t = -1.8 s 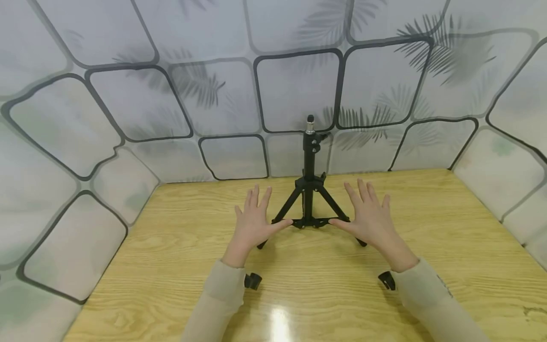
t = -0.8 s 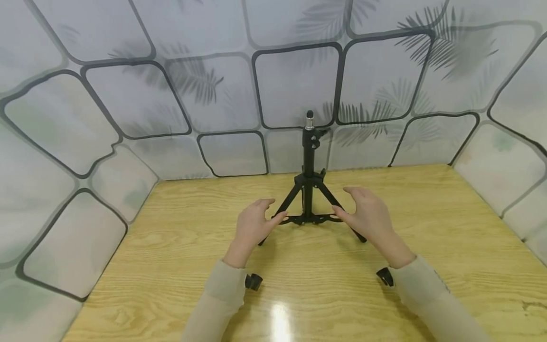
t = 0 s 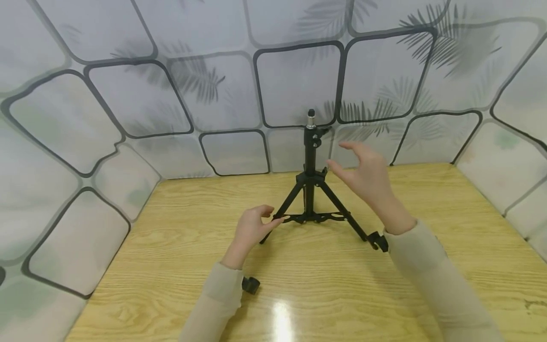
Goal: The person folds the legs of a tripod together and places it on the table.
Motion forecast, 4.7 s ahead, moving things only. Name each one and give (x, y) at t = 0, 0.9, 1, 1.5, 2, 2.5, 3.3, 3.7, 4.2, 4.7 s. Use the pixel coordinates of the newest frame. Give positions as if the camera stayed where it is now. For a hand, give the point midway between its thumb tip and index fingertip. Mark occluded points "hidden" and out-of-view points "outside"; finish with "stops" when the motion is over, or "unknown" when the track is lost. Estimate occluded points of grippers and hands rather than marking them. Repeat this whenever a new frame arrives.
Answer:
left hand: (279, 214) (278, 219) (278, 219) (280, 219) (281, 215) (285, 212) (289, 208) (291, 207) (293, 205) (295, 204)
right hand: (333, 154) (314, 128) (313, 129) (312, 132) (313, 135) stops

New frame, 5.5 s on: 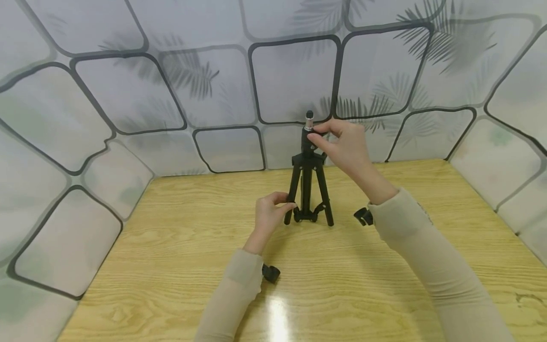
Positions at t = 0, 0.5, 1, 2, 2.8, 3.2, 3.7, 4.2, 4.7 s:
right hand: (311, 134) (311, 134) (311, 134) (323, 134) (322, 184) (321, 187) stops

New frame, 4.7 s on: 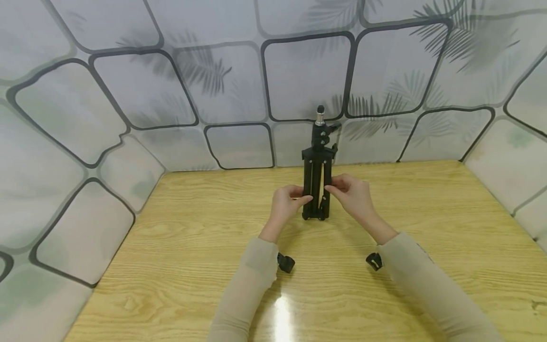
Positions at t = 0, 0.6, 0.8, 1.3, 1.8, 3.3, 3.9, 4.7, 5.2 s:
right hand: (327, 185) (325, 184) (327, 184) (335, 182) (333, 181) (328, 191) (325, 190) (321, 189) (317, 200)

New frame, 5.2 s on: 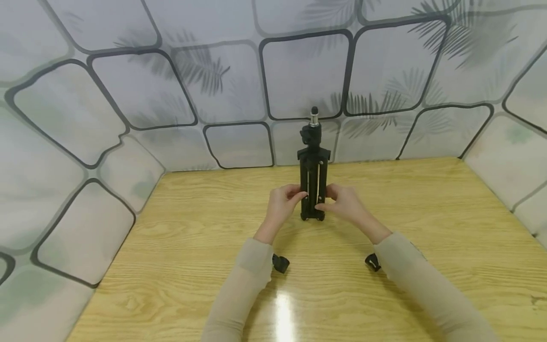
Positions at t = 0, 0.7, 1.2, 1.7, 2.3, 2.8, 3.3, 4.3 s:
black tripod: (313, 169) (313, 168) (313, 168) (313, 168) (314, 170) (310, 173) (301, 183) (305, 203)
left hand: (306, 190) (306, 190) (296, 167) (305, 119) (316, 115) (290, 124) (251, 152) (250, 205)
right hand: (317, 199) (319, 216) (320, 217) (320, 217) (321, 218) (334, 209) (343, 202) (355, 195)

